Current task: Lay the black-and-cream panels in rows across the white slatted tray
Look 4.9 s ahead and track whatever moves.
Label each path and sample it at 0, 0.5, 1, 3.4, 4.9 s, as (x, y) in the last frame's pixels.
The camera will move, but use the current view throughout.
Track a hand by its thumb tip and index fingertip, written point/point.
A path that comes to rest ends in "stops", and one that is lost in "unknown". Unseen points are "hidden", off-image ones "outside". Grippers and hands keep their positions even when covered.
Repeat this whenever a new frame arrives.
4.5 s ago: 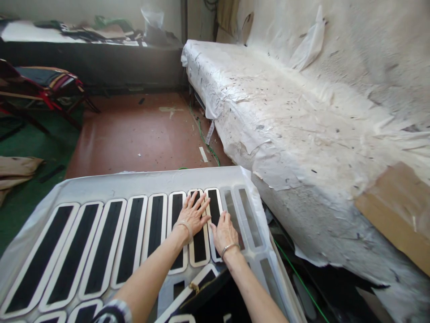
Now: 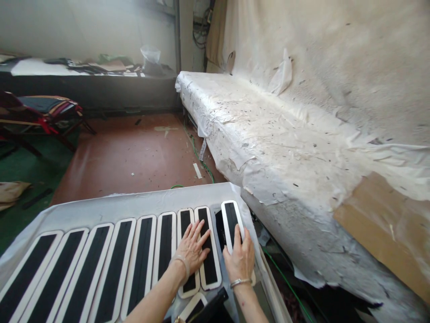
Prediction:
black-and-cream panel: (234, 235) (226, 233) (228, 236) (231, 241) (231, 241)
black-and-cream panel: hidden hidden hidden (289, 312) (265, 227)
left hand: (207, 250)/(212, 230) (213, 244)/(215, 226) (217, 240)/(221, 225) (229, 251)/(227, 230) (230, 249)/(236, 234)
right hand: (231, 246)/(237, 227) (224, 242)/(229, 225) (228, 245)/(231, 229) outside (260, 236)/(266, 221)

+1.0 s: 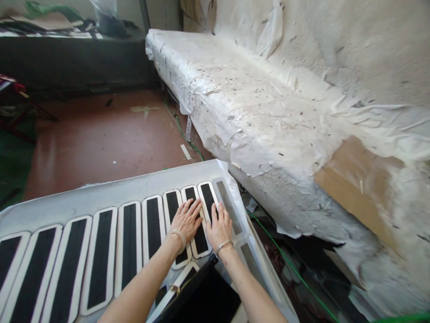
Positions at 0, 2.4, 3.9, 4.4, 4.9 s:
black-and-cream panel: hidden (262, 267) (245, 199) (246, 198) (229, 206)
left hand: (200, 217)/(204, 203) (213, 226)/(211, 207) (213, 225)/(220, 209) (213, 222)/(219, 208) (216, 218)/(219, 203)
right hand: (211, 220)/(214, 205) (285, 306)/(275, 293) (243, 208)/(249, 193) (242, 205)/(247, 192) (227, 211)/(232, 197)

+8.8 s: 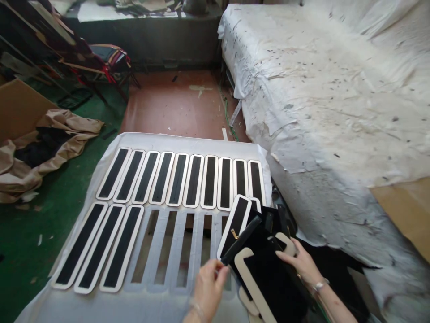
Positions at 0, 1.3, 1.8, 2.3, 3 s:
black-and-cream panel: (270, 276) hidden (74, 300) (72, 266) (79, 238)
left hand: (226, 266)/(227, 273) outside/(184, 283) (38, 322)/(86, 286) (65, 257)/(71, 233) (71, 248)/(79, 228)

